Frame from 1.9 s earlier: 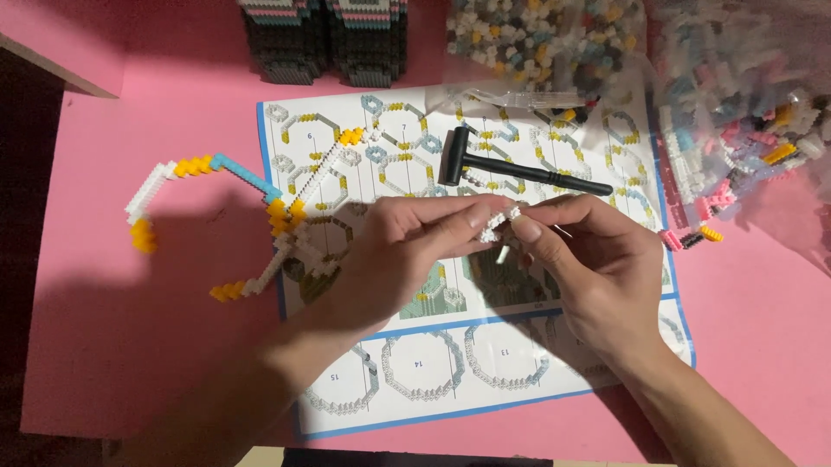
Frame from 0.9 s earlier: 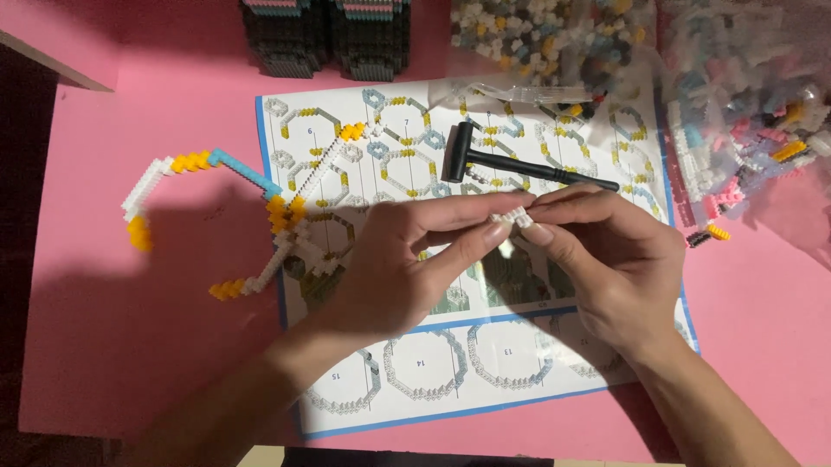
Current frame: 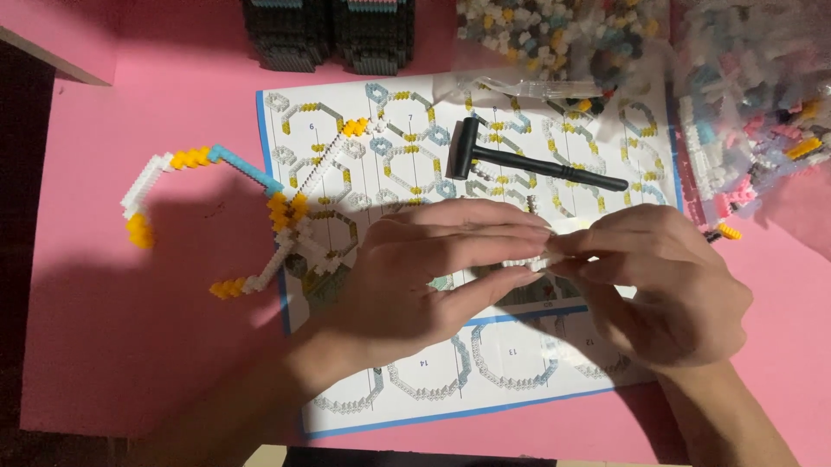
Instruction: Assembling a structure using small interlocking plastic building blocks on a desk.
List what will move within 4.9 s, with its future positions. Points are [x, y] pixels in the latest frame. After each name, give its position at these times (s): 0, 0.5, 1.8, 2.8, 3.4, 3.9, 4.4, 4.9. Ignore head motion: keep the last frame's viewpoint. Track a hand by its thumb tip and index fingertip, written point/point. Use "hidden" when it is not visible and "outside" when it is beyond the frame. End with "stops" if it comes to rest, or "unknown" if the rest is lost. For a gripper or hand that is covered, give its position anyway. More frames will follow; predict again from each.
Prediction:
small white block ring assembly: [527, 262] [551, 279] [531, 232] [515, 234] [527, 231] [529, 232] [530, 234] [507, 240]
left hand: [536, 274]/[546, 248] [548, 285]/[547, 268] [515, 236]/[531, 213] [515, 246]/[519, 215] [510, 246]/[513, 208] [512, 245]/[515, 212] [519, 239]/[515, 203] [502, 226]/[490, 186]
right hand: [579, 260]/[567, 270] [592, 305]/[619, 313] [554, 234]/[557, 229] [545, 240]/[560, 231] [543, 240]/[562, 235] [537, 241]/[559, 245] [530, 237]/[552, 248] [504, 247]/[522, 252]

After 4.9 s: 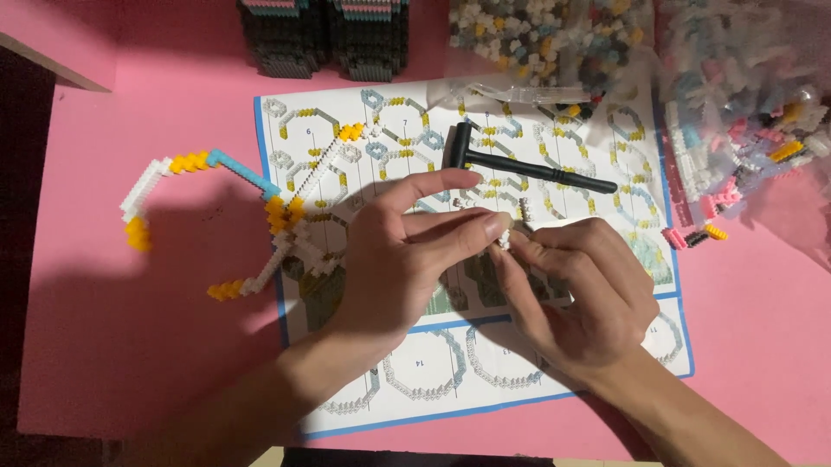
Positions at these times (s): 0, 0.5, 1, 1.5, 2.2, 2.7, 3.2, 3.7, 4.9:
small white block ring assembly: [503, 237] [501, 234] [492, 226] [439, 149] [457, 173] [494, 182] [500, 198] [503, 201] [513, 206]
left hand: [498, 224]/[486, 186] [497, 218]/[484, 189] [472, 189]/[486, 180] [408, 142]/[426, 120] [439, 170]/[465, 156] [468, 192]/[477, 159] [487, 204]/[490, 172] [489, 211]/[495, 181] [498, 225]/[501, 189]
right hand: [500, 245]/[517, 249] [502, 249]/[515, 242] [512, 246]/[534, 227] [502, 200]/[503, 185] [514, 193]/[514, 185] [530, 209]/[524, 211] [530, 204]/[513, 213] [520, 210]/[509, 223] [528, 215]/[519, 214]

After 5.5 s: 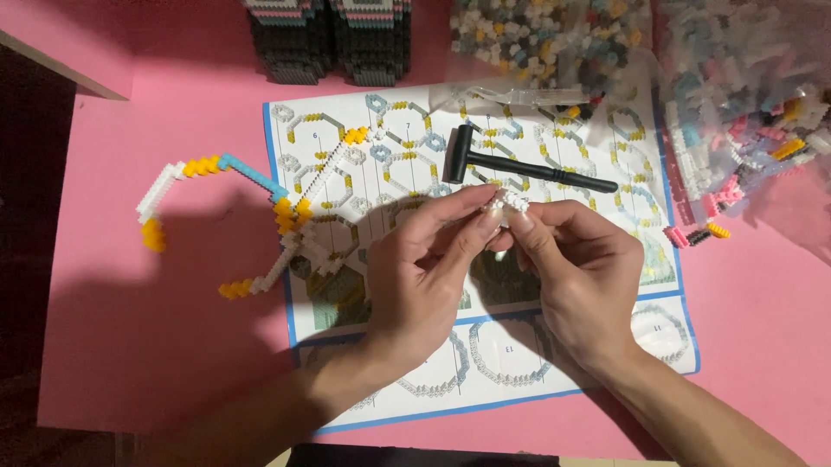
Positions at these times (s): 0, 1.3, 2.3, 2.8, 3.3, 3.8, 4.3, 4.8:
small white block ring assembly: [508, 205] [515, 198] [510, 245] [507, 239] [504, 238] [504, 234] [502, 230] [468, 221]
left hand: [492, 219]/[494, 190] [525, 246]/[528, 177] [518, 274]/[528, 222] [516, 271]/[519, 213] [513, 266]/[515, 213] [514, 267]/[517, 204] [515, 260]/[516, 202] [474, 245]/[477, 197]
right hand: [513, 216]/[513, 227] [520, 226]/[522, 234] [521, 253]/[515, 241] [523, 249]/[521, 247] [520, 250]/[519, 243] [523, 249]/[523, 240] [540, 244]/[522, 228] [540, 208]/[540, 214]

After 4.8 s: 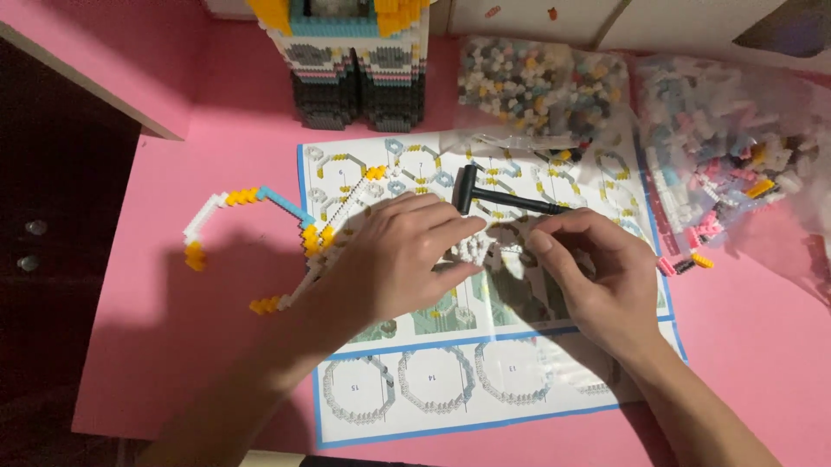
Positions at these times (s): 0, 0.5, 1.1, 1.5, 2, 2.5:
left hand: [478, 268]/[480, 227] [484, 288]/[486, 221] [504, 251]/[504, 215] [507, 254]/[509, 228] [502, 263]/[506, 234] [440, 207]/[442, 175]
right hand: [535, 236]/[536, 242] [523, 235]/[524, 239] [543, 235]/[536, 234] [772, 220]/[764, 242] [822, 165]/[777, 199] [791, 189]/[771, 223]

